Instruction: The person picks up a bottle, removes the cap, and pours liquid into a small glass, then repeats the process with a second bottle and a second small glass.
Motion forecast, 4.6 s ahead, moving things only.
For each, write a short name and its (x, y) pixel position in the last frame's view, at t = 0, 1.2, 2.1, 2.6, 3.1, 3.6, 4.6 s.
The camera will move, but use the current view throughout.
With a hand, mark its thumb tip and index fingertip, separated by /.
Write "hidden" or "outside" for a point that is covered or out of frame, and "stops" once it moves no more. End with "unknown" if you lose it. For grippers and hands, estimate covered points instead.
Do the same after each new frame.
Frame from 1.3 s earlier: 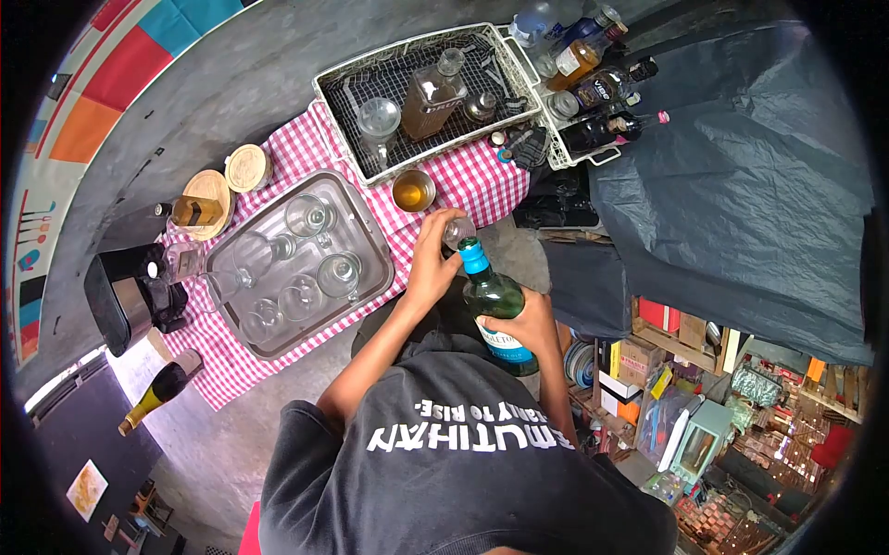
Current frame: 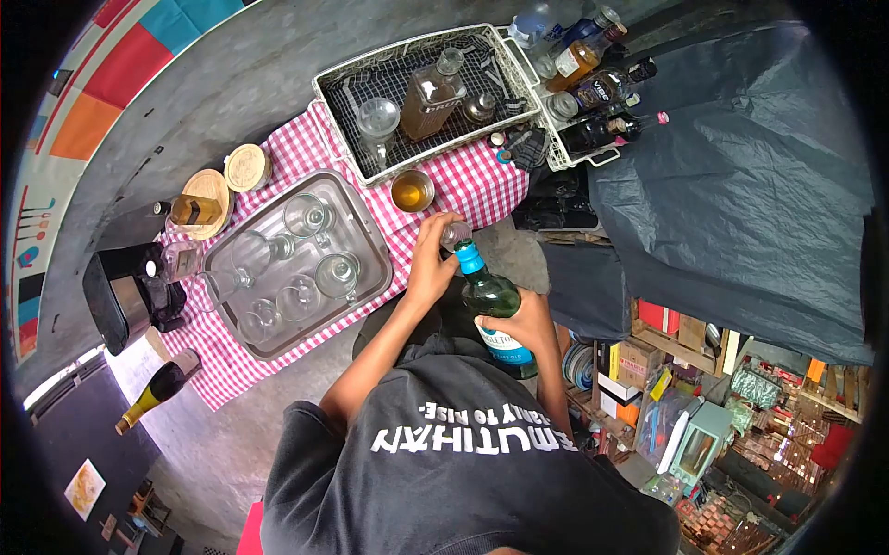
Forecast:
green bottle with blue and white label: (495, 311) (496, 311) (494, 313) (493, 313) (494, 311) (495, 310) (521, 247)
small clear shot glass: (456, 236) (458, 239) (456, 241) (454, 241) (454, 239) (455, 239) (437, 216)
left hand: (454, 255)/(456, 216) (458, 256)/(461, 221) (457, 257)/(460, 223) (455, 256)/(458, 222) (457, 256)/(458, 220) (458, 253)/(459, 219) (460, 230)/(442, 194)
right hand: (479, 322)/(493, 299) (483, 321)/(493, 298) (481, 323)/(491, 300) (479, 323)/(489, 300) (479, 321)/(490, 299) (481, 321)/(493, 299) (508, 256)/(521, 232)

